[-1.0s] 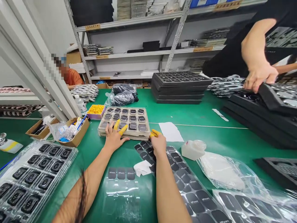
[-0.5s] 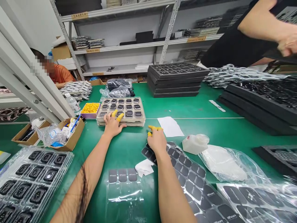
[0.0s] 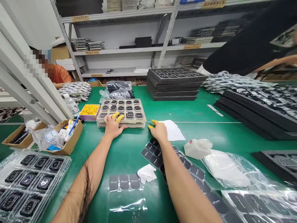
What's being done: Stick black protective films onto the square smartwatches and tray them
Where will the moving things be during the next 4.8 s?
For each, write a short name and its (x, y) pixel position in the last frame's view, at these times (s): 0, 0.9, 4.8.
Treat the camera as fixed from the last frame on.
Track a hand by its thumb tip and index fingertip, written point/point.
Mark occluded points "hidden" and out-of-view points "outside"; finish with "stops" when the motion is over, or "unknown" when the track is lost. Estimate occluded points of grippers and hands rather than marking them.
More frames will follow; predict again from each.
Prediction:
clear plastic tray of smartwatches: (29, 185) (29, 185) (108, 147)
white cloth wipe: (173, 130) (164, 129) (207, 194)
left hand: (126, 126)/(122, 116) (124, 125)/(121, 117) (80, 153)/(80, 148)
right hand: (151, 126)/(151, 121) (153, 129)/(152, 128) outside

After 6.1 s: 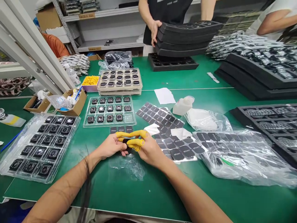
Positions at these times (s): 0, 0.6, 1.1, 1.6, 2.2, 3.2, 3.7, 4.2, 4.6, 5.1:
square black smartwatch: (127, 144) (126, 135) (127, 139) (127, 138) (127, 138) (129, 143) (118, 129) (120, 139) (119, 133) (122, 136)
clear backing sheet with three black films: (121, 130) (121, 130) (121, 130) (121, 130) (121, 130) (124, 135) (124, 138) (130, 129) (128, 133) (126, 133)
small crumpled white wipe: (152, 129) (150, 132) (132, 134) (128, 137) (130, 137) (142, 127) stops
left hand: (130, 146)/(132, 138) (130, 143)/(127, 130) (130, 146)/(129, 135) (130, 146)/(129, 133) (129, 145)/(128, 134) (134, 152)/(130, 138) (122, 136)/(117, 125) (122, 147)/(121, 134) (123, 143)/(120, 128) (126, 144)/(123, 132)
right hand: (135, 143)/(128, 145) (150, 130)/(151, 130) (127, 138)/(126, 138) (132, 138)/(127, 138) (127, 137)/(126, 136) (134, 135)/(132, 131) (130, 136)/(132, 130) (139, 127)/(144, 123) (136, 129)/(139, 124) (136, 131)/(140, 124)

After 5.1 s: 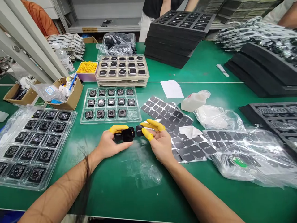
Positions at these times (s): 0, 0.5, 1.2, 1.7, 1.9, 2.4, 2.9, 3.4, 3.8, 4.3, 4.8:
square black smartwatch: (127, 135) (127, 134) (134, 136) (131, 137) (131, 137) (131, 136) (130, 134) (132, 115) stops
square black smartwatch: (122, 113) (122, 113) (122, 113) (122, 113) (122, 113) (122, 113) (122, 113) (122, 113) (120, 116) (131, 135) (128, 134)
clear backing sheet with three black films: (132, 132) (133, 132) (126, 137) (124, 138) (124, 138) (124, 138) (121, 136) (125, 136) (124, 136) (124, 138) (121, 136)
right hand: (144, 131)/(148, 122) (142, 130)/(143, 127) (138, 135)/(140, 132) (134, 136)/(138, 134) (134, 136)/(138, 133) (134, 135)/(137, 132) (137, 136)/(138, 123) (130, 109)/(131, 108) (120, 117)/(121, 113) (130, 134)/(131, 127) (147, 138)/(146, 134)

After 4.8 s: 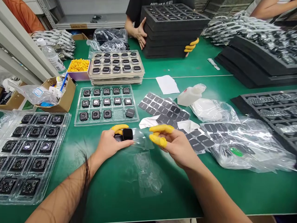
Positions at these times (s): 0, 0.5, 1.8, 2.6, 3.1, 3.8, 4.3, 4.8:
square black smartwatch: (128, 134) (127, 133) (129, 136) (131, 142) (125, 134) (122, 128) (132, 137) (131, 138)
clear backing sheet with three black films: (120, 137) (119, 136) (120, 138) (122, 142) (135, 133) (142, 129) (126, 138) (125, 140)
small crumpled white wipe: (148, 122) (149, 116) (132, 133) (146, 126) stops
left hand: (133, 142)/(127, 129) (132, 143)/(128, 129) (134, 145)/(129, 130) (136, 151)/(133, 134) (133, 143)/(124, 127) (129, 136)/(122, 123) (137, 147)/(130, 131) (137, 149)/(131, 131)
right hand: (147, 137)/(146, 132) (147, 122)/(149, 123) (132, 135)/(131, 134) (140, 134)/(136, 126) (137, 133)/(136, 130) (150, 133)/(148, 132) (136, 136)/(138, 133) (133, 136)/(135, 133)

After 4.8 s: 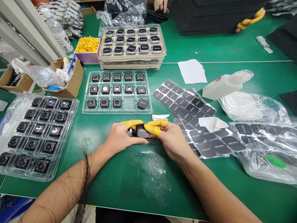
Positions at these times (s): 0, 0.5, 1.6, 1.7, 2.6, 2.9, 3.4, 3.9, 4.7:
square black smartwatch: (142, 131) (142, 131) (132, 105) (127, 106) (128, 104) stops
square black smartwatch: (117, 103) (117, 103) (117, 103) (117, 103) (115, 100) (141, 122) (140, 130) (137, 124) (137, 126)
clear backing sheet with three black films: (134, 132) (133, 132) (134, 132) (135, 133) (133, 132) (133, 131) (131, 130) (127, 127) (129, 129)
small crumpled white wipe: (160, 117) (160, 117) (160, 117) (160, 117) (160, 117) (160, 117) (160, 117) (160, 117) (137, 122)
left hand: (147, 143)/(142, 123) (148, 144)/(141, 123) (149, 144)/(144, 127) (149, 144)/(144, 127) (145, 140)/(144, 129) (146, 138)/(139, 126) (144, 139)/(141, 124) (141, 132)/(135, 119) (141, 135)/(140, 122)
right hand: (145, 129)/(147, 126) (143, 130)/(146, 126) (136, 102)/(135, 101) (133, 98)/(133, 97) (114, 96)/(113, 94) (140, 112)/(132, 110) (146, 124)/(140, 125) (166, 142)/(167, 145) (143, 127)/(139, 123)

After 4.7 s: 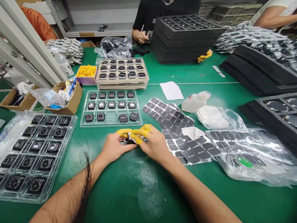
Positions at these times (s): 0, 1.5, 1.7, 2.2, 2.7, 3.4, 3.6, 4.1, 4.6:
square black smartwatch: (132, 139) (136, 142) (136, 143) (139, 151) (139, 150) (137, 143) stops
clear backing sheet with three black films: (124, 141) (138, 134) (140, 135) (140, 136) (141, 134) (133, 142) (132, 142) (131, 144) (130, 144)
small crumpled white wipe: (131, 135) (154, 124) stops
left hand: (136, 147)/(134, 134) (139, 150)/(136, 136) (138, 150)/(135, 136) (140, 160)/(142, 145) (141, 162)/(141, 143) (139, 151)/(137, 137) stops
right hand: (136, 139)/(133, 136) (144, 136)/(143, 128) (142, 138)/(140, 128) (144, 137)/(141, 136) (145, 135)/(144, 142) (140, 141)/(140, 139) stops

